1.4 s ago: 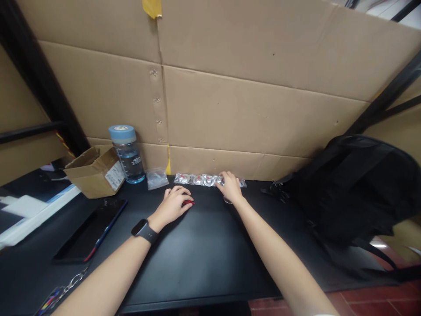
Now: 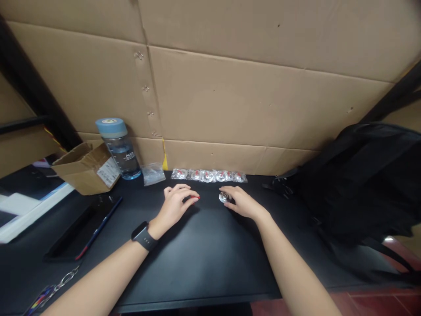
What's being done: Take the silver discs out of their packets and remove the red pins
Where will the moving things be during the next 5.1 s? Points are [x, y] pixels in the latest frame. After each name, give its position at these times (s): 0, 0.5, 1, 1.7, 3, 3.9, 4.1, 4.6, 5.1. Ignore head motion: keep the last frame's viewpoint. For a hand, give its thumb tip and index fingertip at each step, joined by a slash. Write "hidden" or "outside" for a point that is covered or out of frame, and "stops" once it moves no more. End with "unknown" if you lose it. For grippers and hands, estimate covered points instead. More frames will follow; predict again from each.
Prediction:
silver disc: [224, 197] [208, 194] [200, 198] [203, 200] [203, 202] [212, 214] stops
silver disc: hidden [221, 199] hidden hidden hidden [223, 198] [223, 198] [222, 196] [214, 194]
small red pin: [197, 198] [199, 197] [197, 199] [202, 200] [207, 204] [215, 210] stops
small red pin: hidden hidden hidden hidden hidden [183, 195] [183, 195] [195, 195] [199, 197]
left hand: [197, 198]/[198, 199] [198, 197]/[200, 197] [198, 197]/[199, 199] [200, 198]/[201, 198] [201, 205]/[204, 198] [184, 194]/[184, 196] [184, 192]/[183, 195] [194, 196]/[195, 197] [198, 196]/[198, 199]
right hand: [227, 203]/[219, 192] [210, 203]/[208, 188] [199, 209]/[205, 199] [205, 206]/[211, 201] [206, 207]/[206, 209] [225, 204]/[220, 195] [225, 203]/[220, 195] [223, 200]/[220, 194] [214, 201]/[215, 191]

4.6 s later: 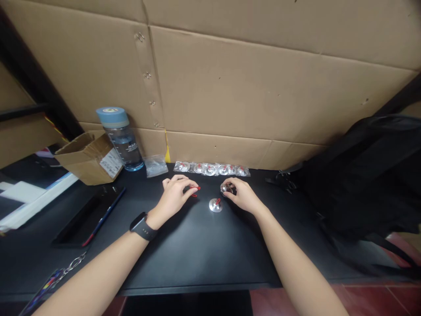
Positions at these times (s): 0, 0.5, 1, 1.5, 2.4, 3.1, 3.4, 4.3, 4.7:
silver disc: [216, 205] [216, 205] [216, 205] [216, 205] [214, 206] [212, 202] [210, 195] [211, 190] [202, 207]
silver disc: [224, 189] [217, 187] [206, 192] [208, 194] [200, 219] [200, 218] [205, 197] [209, 190] [201, 207]
small red pin: [218, 202] [218, 202] hidden hidden [218, 203] [216, 201] [216, 199] [216, 192] [225, 201]
small red pin: [198, 188] [202, 190] [203, 192] [206, 192] [201, 215] [200, 214] [197, 194] [205, 187] [197, 200]
left hand: [197, 188]/[197, 189] [201, 189]/[201, 191] [203, 192]/[205, 194] [203, 192]/[205, 193] [204, 213]/[206, 207] [203, 214]/[202, 219] [202, 195]/[203, 198] [166, 175]/[166, 170] [155, 172]/[156, 174]
right hand: [225, 193]/[223, 187] [217, 194]/[218, 184] [205, 202]/[210, 191] [210, 194]/[208, 196] [212, 207]/[209, 202] [218, 199]/[217, 202] [214, 194]/[214, 197] [208, 196]/[209, 184] [201, 214]/[200, 200]

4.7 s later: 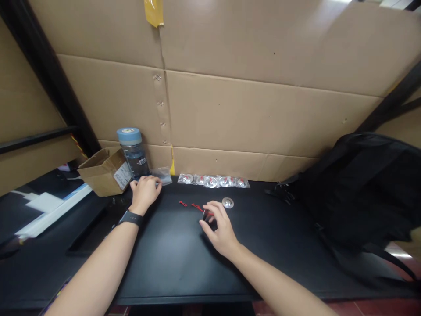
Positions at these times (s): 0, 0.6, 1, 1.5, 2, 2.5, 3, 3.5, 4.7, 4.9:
silver disc: [205, 216] [227, 255] [246, 234] [236, 231] [227, 224] [225, 223] [227, 220] [219, 212] [216, 211] [215, 210]
silver disc: [204, 216] [226, 254] [244, 233] [235, 230] [227, 225] [225, 224] [227, 221] hidden [216, 211] [215, 210]
small red pin: [226, 211] [240, 224] [252, 235] [239, 227] [229, 221] [227, 220] hidden hidden hidden hidden
small red pin: [201, 210] [220, 244] [239, 230] hidden hidden hidden hidden hidden hidden hidden
clear plastic packet: [162, 177] [212, 197] [222, 219] [220, 216] [219, 215] [218, 215] [219, 216] [215, 220] [216, 210] [213, 209]
left hand: [161, 184]/[162, 185] [204, 205]/[206, 207] [218, 240]/[223, 236] [215, 246]/[225, 235] [214, 248]/[225, 237] [213, 250]/[224, 238] [215, 252]/[224, 237] [212, 249]/[218, 239] [208, 214]/[206, 217] [208, 212]/[203, 216]
right hand: [204, 223]/[203, 209] [227, 264]/[232, 246] [246, 242]/[248, 228] [235, 242]/[233, 223] [227, 234]/[227, 222] [232, 231]/[224, 219] [232, 222]/[228, 211] [225, 210]/[218, 207] [228, 215]/[227, 217] [225, 212]/[220, 201]

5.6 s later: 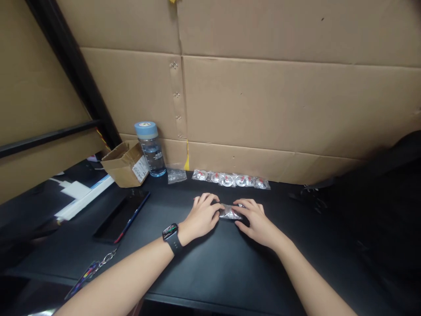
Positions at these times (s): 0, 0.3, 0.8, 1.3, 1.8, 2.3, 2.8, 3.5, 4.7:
silver disc: [230, 212] [230, 212] [230, 209] [226, 203] [213, 184] hidden hidden hidden hidden
silver disc: [230, 212] [230, 212] [230, 209] [226, 203] [213, 184] hidden hidden hidden hidden
silver disc: [245, 206] [245, 206] [245, 206] [245, 206] [245, 206] [245, 206] [243, 204] [229, 200] [221, 202]
small red pin: [197, 203] [197, 203] [197, 203] [197, 203] [197, 203] [197, 203] [199, 202] [219, 201] [218, 203]
clear plastic packet: [230, 212] [230, 212] [230, 208] [226, 203] [213, 184] [212, 178] [215, 178] stops
left hand: [218, 213]/[225, 210] [222, 216]/[226, 209] [222, 208]/[222, 209] [218, 202]/[218, 205] [202, 188]/[203, 185] [192, 190]/[196, 189] [199, 198]/[198, 202] [216, 199]/[216, 202] [214, 203]/[218, 202]
right hand: [238, 221]/[230, 211] [238, 218]/[231, 207] [235, 213]/[234, 202] [233, 205]/[237, 197] [219, 185]/[222, 176] [215, 177]/[215, 171] [246, 212]/[238, 198] [232, 209]/[232, 196] [222, 207]/[223, 205]

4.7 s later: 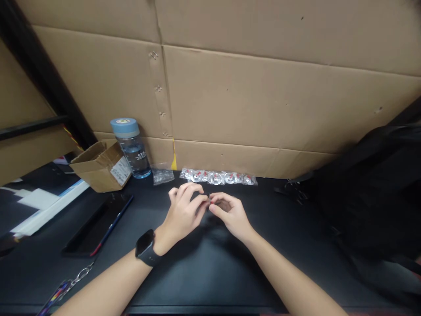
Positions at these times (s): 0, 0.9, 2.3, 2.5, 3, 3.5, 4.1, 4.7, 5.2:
silver disc: [209, 201] [215, 216] [213, 217] [213, 217] [213, 217] [213, 217] [213, 217] [213, 214] [214, 199]
silver disc: hidden hidden [231, 208] [230, 209] [210, 197] [208, 200] [208, 207] [204, 201] [210, 198]
small red pin: [207, 202] [217, 212] [217, 213] [217, 213] hidden hidden hidden [216, 211] [217, 206]
small red pin: hidden [198, 204] [203, 197] [204, 198] [205, 196] [204, 199] [212, 206] [200, 198] [205, 199]
left hand: [203, 202]/[206, 201] [198, 205]/[201, 202] [203, 197]/[203, 198] [203, 198]/[204, 199] [209, 197]/[210, 201] [206, 199]/[208, 201] [211, 208]/[213, 202] [202, 199]/[204, 202] [209, 199]/[210, 200]
right hand: [211, 205]/[211, 204] [220, 210]/[218, 209] [236, 217]/[225, 204] [233, 218]/[224, 204] [212, 207]/[213, 191] [207, 210]/[211, 198] [214, 204]/[214, 206] [217, 212]/[215, 215] [217, 198]/[216, 200]

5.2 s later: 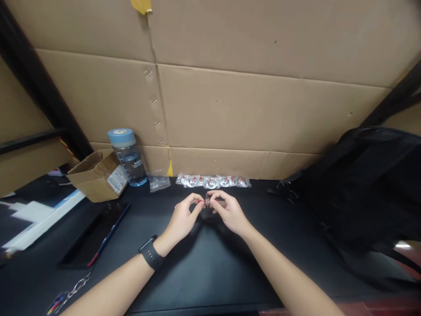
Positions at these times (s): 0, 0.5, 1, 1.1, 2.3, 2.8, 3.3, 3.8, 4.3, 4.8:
silver disc: [209, 202] [209, 206] [212, 207] [210, 208] [213, 209] [205, 202] [208, 202] [206, 205] [203, 207] [200, 207]
silver disc: [206, 202] [208, 206] [211, 206] [209, 207] [211, 209] [204, 202] [208, 202] [206, 204] [203, 207] [200, 206]
small red pin: [213, 209] [214, 203] [215, 202] [215, 203] [214, 205] [207, 198] hidden hidden hidden [204, 206]
clear plastic packet: [160, 183] [160, 183] [163, 187] [168, 191] [206, 210] [199, 206] [203, 208] [208, 213] [202, 208] [200, 208]
left hand: [205, 203]/[205, 204] [201, 205]/[201, 197] [169, 201]/[169, 196] [176, 208]/[177, 201] [210, 231]/[211, 233] [207, 225]/[213, 217] [205, 230]/[211, 223] [199, 217]/[203, 207] [195, 210]/[192, 216] [195, 211]/[198, 200]
right hand: [211, 201]/[212, 203] [208, 217]/[205, 199] [210, 218]/[210, 203] [210, 218]/[210, 206] [211, 216]/[210, 207] [209, 205]/[206, 201] [208, 203]/[208, 198] [215, 209]/[211, 204] [211, 205]/[210, 199] [206, 207]/[201, 202]

